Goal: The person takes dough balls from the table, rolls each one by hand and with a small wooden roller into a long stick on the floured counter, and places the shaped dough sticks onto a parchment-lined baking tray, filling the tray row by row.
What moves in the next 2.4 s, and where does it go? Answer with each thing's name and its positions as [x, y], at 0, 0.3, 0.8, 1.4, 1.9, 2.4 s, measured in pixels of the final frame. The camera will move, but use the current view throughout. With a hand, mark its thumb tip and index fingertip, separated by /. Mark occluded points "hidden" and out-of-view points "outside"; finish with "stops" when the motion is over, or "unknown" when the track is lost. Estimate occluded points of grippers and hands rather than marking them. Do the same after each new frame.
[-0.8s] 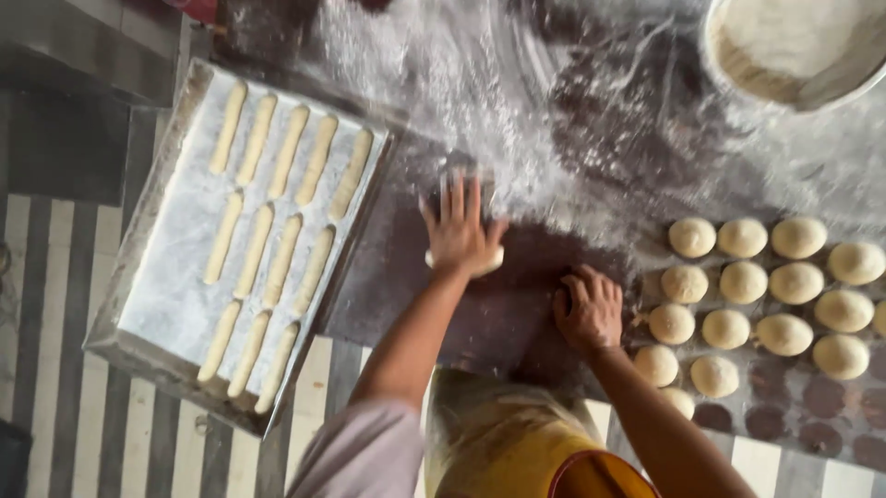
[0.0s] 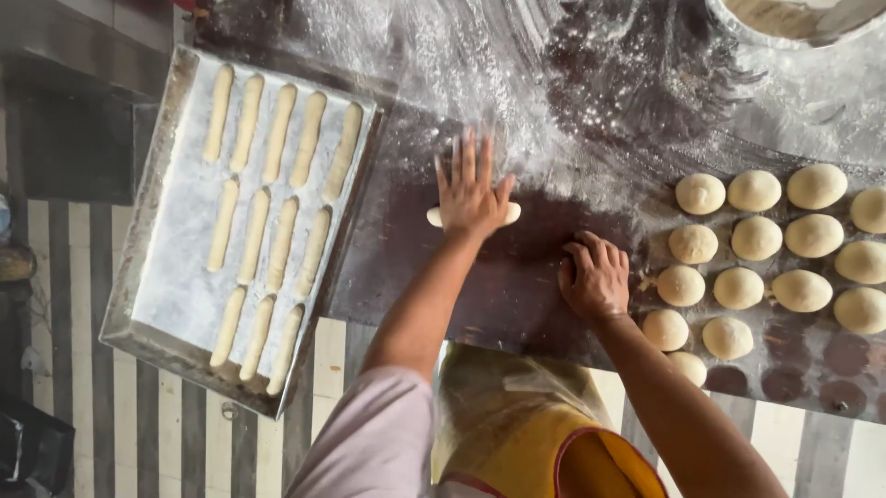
elongated piece of dough: [473, 214] [469, 274] [476, 260] [478, 318] [482, 317] [494, 239]
left hand: [511, 184]/[485, 142] [500, 285]/[492, 249] [512, 278]/[489, 229] [502, 343]/[500, 307] [482, 338]/[472, 294] [490, 216]/[475, 175]
right hand: [565, 267]/[570, 248] [562, 265]/[566, 249] [546, 289]/[552, 266] [489, 327]/[486, 294] [479, 354]/[487, 304] [497, 223]/[510, 179]

